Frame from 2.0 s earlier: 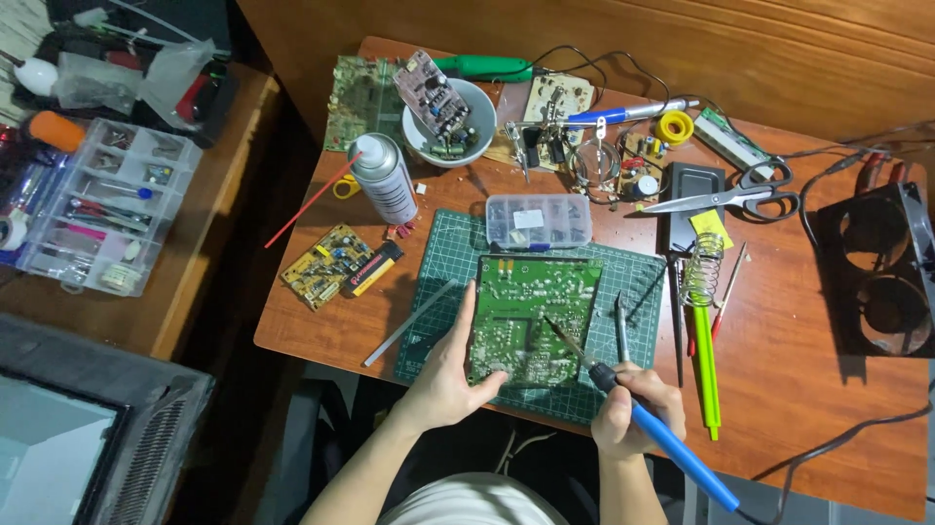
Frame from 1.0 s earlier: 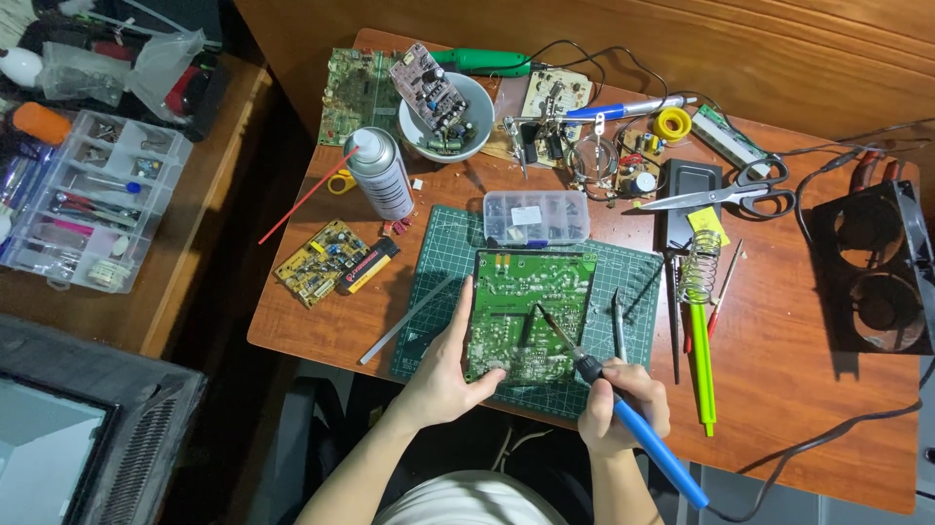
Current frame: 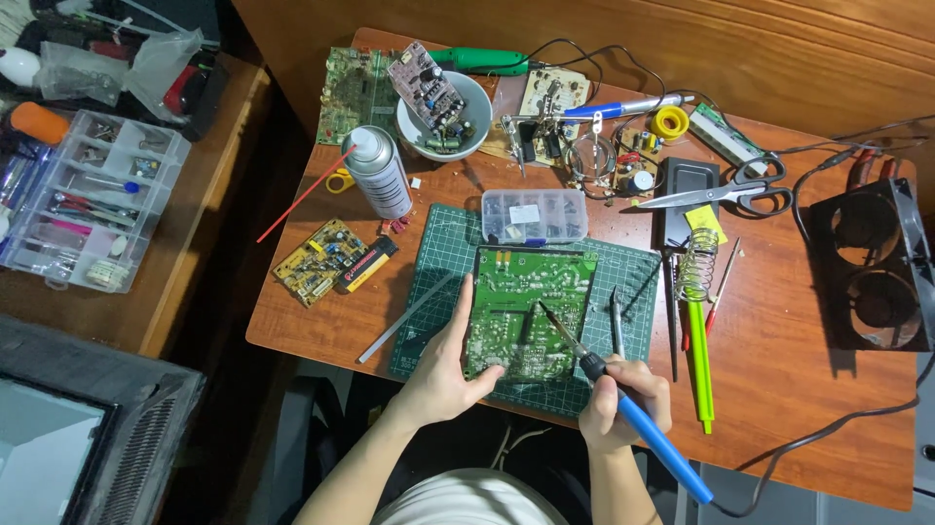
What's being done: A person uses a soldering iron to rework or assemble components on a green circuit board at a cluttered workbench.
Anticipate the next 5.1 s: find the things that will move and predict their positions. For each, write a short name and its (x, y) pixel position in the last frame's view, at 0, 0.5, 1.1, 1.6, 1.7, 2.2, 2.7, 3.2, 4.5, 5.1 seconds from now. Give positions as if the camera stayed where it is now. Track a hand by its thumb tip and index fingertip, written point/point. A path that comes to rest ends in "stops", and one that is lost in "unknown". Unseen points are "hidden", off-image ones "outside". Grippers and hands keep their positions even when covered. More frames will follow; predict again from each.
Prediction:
blue-handled soldering iron: (628, 407) (629, 407) (641, 398) (645, 398) (644, 398) (644, 401) (649, 402) (649, 402) (637, 405) (630, 407)
right hand: (610, 380)/(614, 374) (612, 381)/(619, 376) (633, 377)/(633, 368) (627, 374)/(629, 368) (626, 375)/(629, 369) (625, 377)/(628, 370) (623, 367)/(631, 366) (624, 365)/(633, 364) (617, 371)/(622, 371) (609, 372)/(617, 371)

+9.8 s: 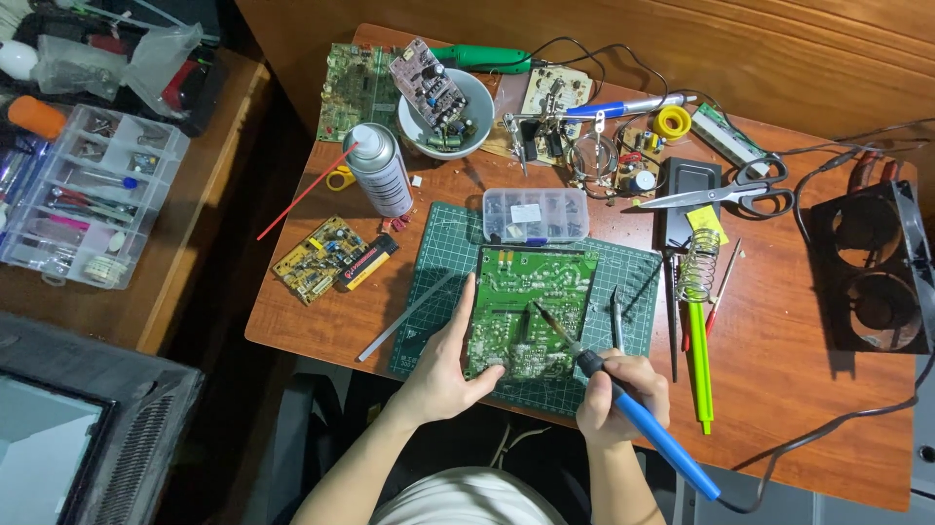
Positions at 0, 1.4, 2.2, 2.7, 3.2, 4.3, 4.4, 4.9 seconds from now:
blue-handled soldering iron: (627, 405) (627, 404) (629, 406) (627, 403) (634, 406) (646, 429) stops
left hand: (504, 367)/(471, 274) (503, 366)/(470, 275) (503, 367)/(471, 274) (504, 366)/(470, 275) (504, 367)/(470, 274) (505, 357)/(498, 278) stops
right hand: (606, 375)/(614, 369) (604, 373)/(615, 371) (605, 377)/(616, 374) (605, 373)/(613, 370) (613, 376)/(621, 372) (624, 394)/(630, 392) stops

